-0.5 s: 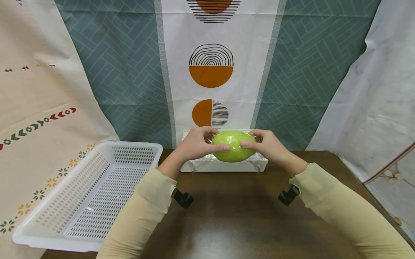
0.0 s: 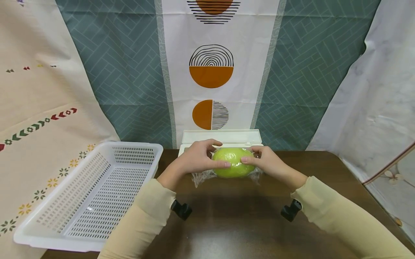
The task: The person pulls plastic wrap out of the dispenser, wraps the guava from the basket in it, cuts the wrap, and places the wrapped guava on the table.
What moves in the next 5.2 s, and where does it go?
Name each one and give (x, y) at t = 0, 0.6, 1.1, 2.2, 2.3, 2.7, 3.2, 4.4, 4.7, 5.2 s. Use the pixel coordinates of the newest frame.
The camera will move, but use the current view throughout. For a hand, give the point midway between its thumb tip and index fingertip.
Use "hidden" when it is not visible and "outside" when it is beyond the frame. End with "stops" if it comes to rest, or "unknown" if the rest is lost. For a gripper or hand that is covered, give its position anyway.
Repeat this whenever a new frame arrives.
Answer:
green guava: (233, 163) (235, 179) (233, 189) (231, 193) stops
clear plastic wrap sheet: (209, 175) (224, 176) stops
left hand: (224, 155) (231, 181) (228, 191) stops
right hand: (240, 159) (238, 176) (236, 185) (230, 196) (230, 195) (229, 193) (230, 189) (229, 194) stops

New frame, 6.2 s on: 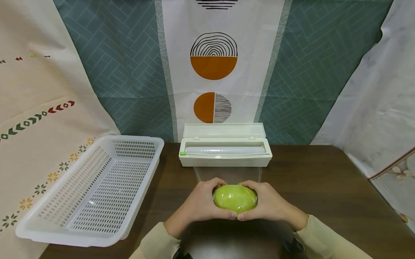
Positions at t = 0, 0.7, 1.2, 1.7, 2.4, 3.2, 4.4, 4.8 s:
green guava: (235, 199) (233, 198) (234, 198) (234, 196) (232, 195) (231, 189) (231, 184) (230, 184)
left hand: (230, 201) (229, 198) (228, 201) (227, 200) (226, 196) (227, 191) (228, 184) (227, 184)
right hand: (235, 202) (232, 203) (231, 200) (232, 195) (233, 195) (232, 189) (231, 186) (230, 182)

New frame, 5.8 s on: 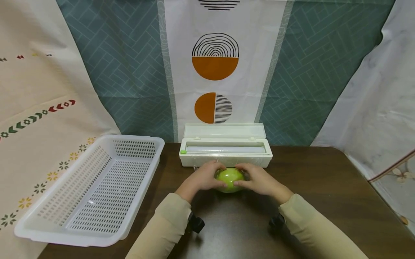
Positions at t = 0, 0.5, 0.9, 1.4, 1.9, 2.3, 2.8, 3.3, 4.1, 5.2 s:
green guava: (230, 180) (226, 178) (226, 179) (225, 184) (203, 192) stops
clear plastic wrap sheet: (227, 165) (226, 163) (226, 162) (221, 167) (204, 176) stops
left hand: (225, 178) (224, 175) (224, 173) (215, 167) (187, 156) (177, 151) (176, 147) (179, 148) (182, 149) (184, 151)
right hand: (232, 177) (232, 176) (230, 175) (229, 170) (216, 165) (207, 161) (197, 157) (192, 153) stops

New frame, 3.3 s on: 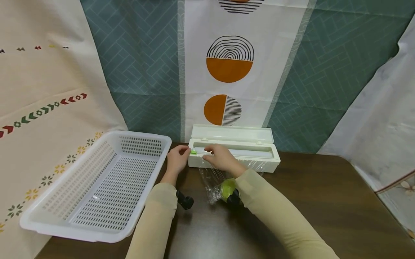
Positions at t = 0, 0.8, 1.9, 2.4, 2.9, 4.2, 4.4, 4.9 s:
small green slide cutter: (194, 153) (198, 153) (198, 152) (198, 153) (200, 153) (206, 153) stops

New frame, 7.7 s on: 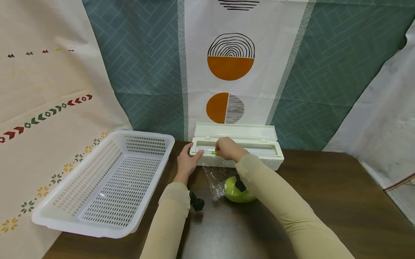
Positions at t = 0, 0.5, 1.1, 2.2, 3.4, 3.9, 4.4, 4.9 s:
small green slide cutter: (213, 153) (214, 152) (214, 152) (217, 152) (220, 153) stops
right hand: (214, 154) (214, 155) (215, 154) (217, 154) (220, 154) stops

